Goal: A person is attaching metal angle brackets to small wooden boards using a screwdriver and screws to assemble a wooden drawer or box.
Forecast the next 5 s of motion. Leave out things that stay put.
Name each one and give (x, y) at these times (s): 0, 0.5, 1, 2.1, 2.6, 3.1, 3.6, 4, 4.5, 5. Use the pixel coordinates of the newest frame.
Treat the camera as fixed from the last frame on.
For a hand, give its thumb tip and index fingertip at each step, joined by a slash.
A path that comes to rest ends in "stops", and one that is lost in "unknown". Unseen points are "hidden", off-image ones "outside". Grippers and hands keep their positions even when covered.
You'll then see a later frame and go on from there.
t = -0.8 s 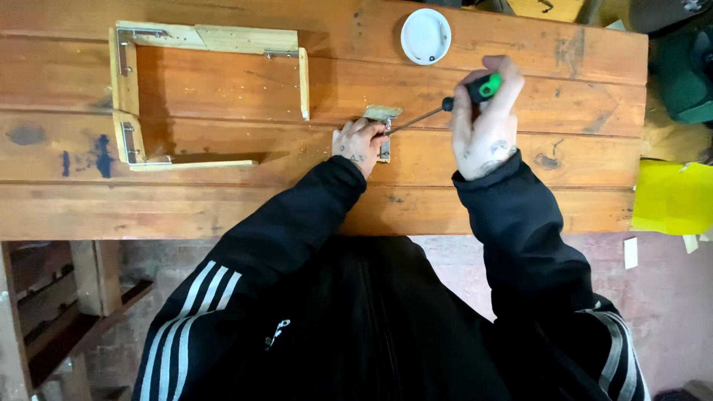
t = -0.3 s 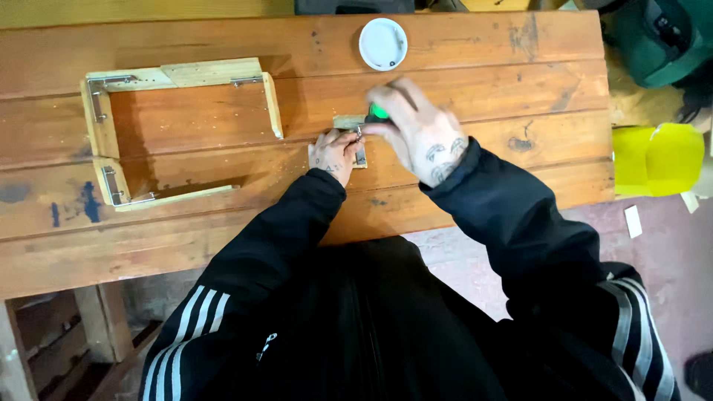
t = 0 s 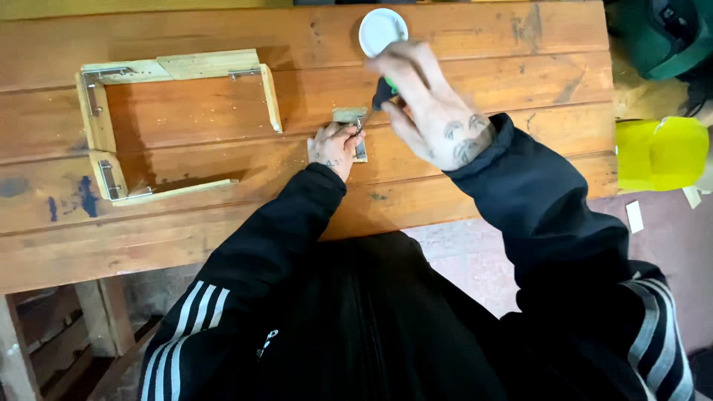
screwdriver with black and green handle: (377, 104) (370, 106) (386, 108) (406, 122) (394, 124) (392, 119) (374, 127) (409, 124) (458, 105) (462, 107)
small wooden corner piece with metal bracket: (353, 127) (354, 124) (354, 126) (352, 120) (352, 121) (350, 121) (351, 122) (353, 117) (349, 122) (345, 148)
left hand: (362, 134)/(359, 135) (360, 135)/(358, 135) (362, 136)/(358, 135) (366, 155)/(367, 153) (366, 155)/(365, 154) (365, 154)/(365, 154) (366, 156)/(363, 156) (366, 154)/(364, 152) (370, 158)/(346, 147) (353, 181)/(342, 166)
right hand: (382, 101)/(371, 67) (386, 109)/(373, 74) (373, 111)/(416, 77) (430, 120)/(433, 103) (419, 121)/(418, 103) (418, 113)/(419, 96) (405, 123)/(398, 114) (425, 127)/(451, 97) (484, 114)/(490, 103) (351, 137)/(350, 122)

